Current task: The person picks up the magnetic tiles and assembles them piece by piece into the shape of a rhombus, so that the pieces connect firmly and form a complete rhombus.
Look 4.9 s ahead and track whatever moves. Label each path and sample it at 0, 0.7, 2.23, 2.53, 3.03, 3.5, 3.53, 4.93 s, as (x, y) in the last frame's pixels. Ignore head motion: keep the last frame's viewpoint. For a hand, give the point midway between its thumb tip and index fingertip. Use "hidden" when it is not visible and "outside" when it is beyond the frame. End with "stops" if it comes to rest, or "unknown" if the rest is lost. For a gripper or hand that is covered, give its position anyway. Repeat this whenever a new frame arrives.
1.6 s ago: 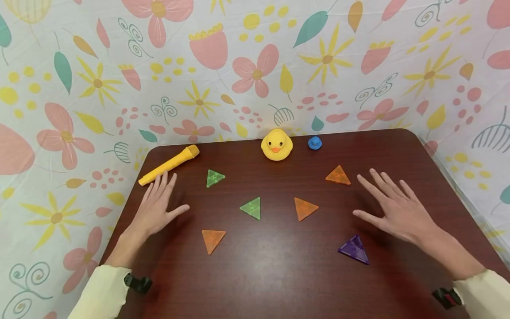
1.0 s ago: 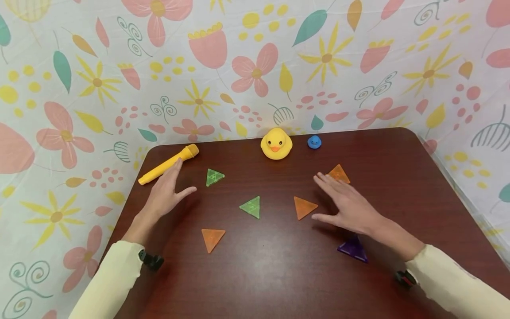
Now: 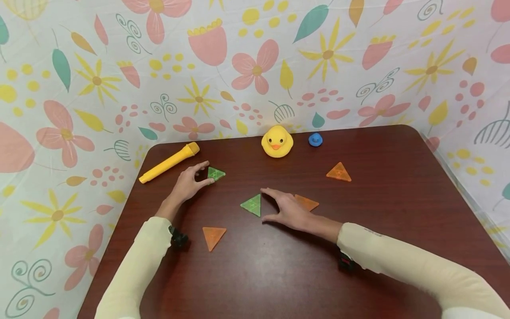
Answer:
green triangular magnetic tile: (214, 175) (215, 174) (213, 175) (213, 176) (230, 182) (246, 191) (246, 191) (249, 194)
left hand: (219, 171) (220, 173) (218, 172) (218, 174) (235, 179) (251, 188) (251, 188) (255, 193)

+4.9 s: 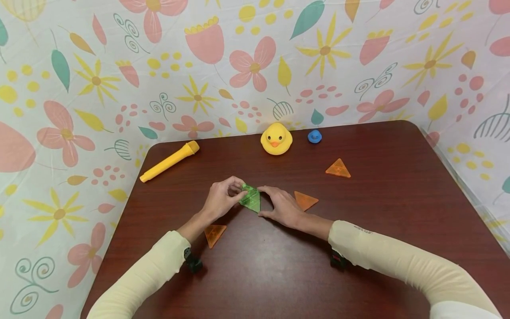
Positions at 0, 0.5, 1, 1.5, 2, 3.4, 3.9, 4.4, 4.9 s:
left hand: (254, 190) (256, 191) (256, 192) (253, 193) (243, 199) (226, 233) stops

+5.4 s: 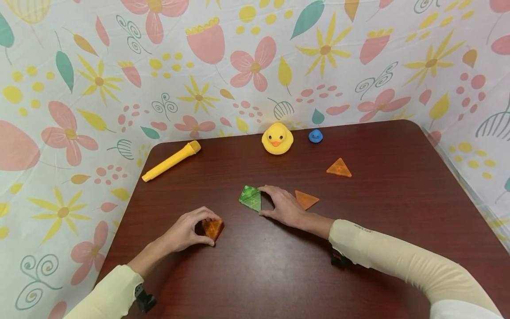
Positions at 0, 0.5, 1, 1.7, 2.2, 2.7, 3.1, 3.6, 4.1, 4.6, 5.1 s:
orange triangular magnetic tile: (212, 229) (211, 229) (213, 230) (214, 232) (216, 232) (236, 208) (245, 204) (249, 204) stops
left hand: (227, 233) (224, 231) (222, 228) (219, 229) (219, 229) (238, 205) (248, 202) (253, 203) stops

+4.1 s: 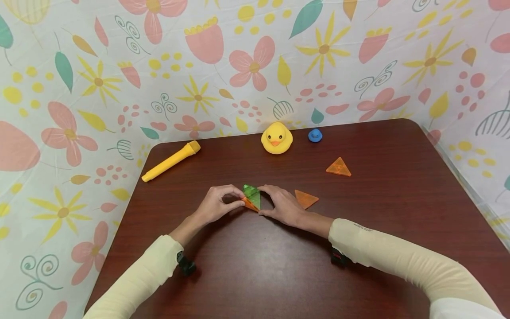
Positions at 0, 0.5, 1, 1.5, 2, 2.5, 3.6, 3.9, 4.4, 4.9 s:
left hand: (254, 202) (253, 200) (254, 199) (254, 198) (254, 196) (256, 199) (255, 199) (254, 198) (259, 181) (290, 172)

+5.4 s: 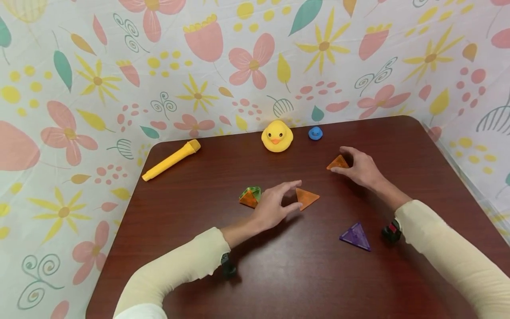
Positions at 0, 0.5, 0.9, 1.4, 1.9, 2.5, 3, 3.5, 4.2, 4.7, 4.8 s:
orange triangular magnetic tile: (339, 163) (339, 163) (339, 162) (339, 162) (339, 161) (338, 162) (336, 164) (334, 163) (306, 183) stops
right hand: (344, 159) (346, 159) (346, 159) (346, 159) (347, 157) (348, 157) (348, 159) (345, 162) (317, 183) stops

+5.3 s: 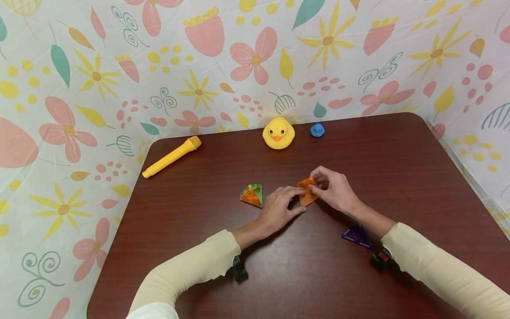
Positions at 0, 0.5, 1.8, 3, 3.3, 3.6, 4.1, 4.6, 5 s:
right hand: (318, 185) (317, 185) (336, 195) (357, 229) (358, 229) (362, 230) (362, 231) (361, 229) (362, 225)

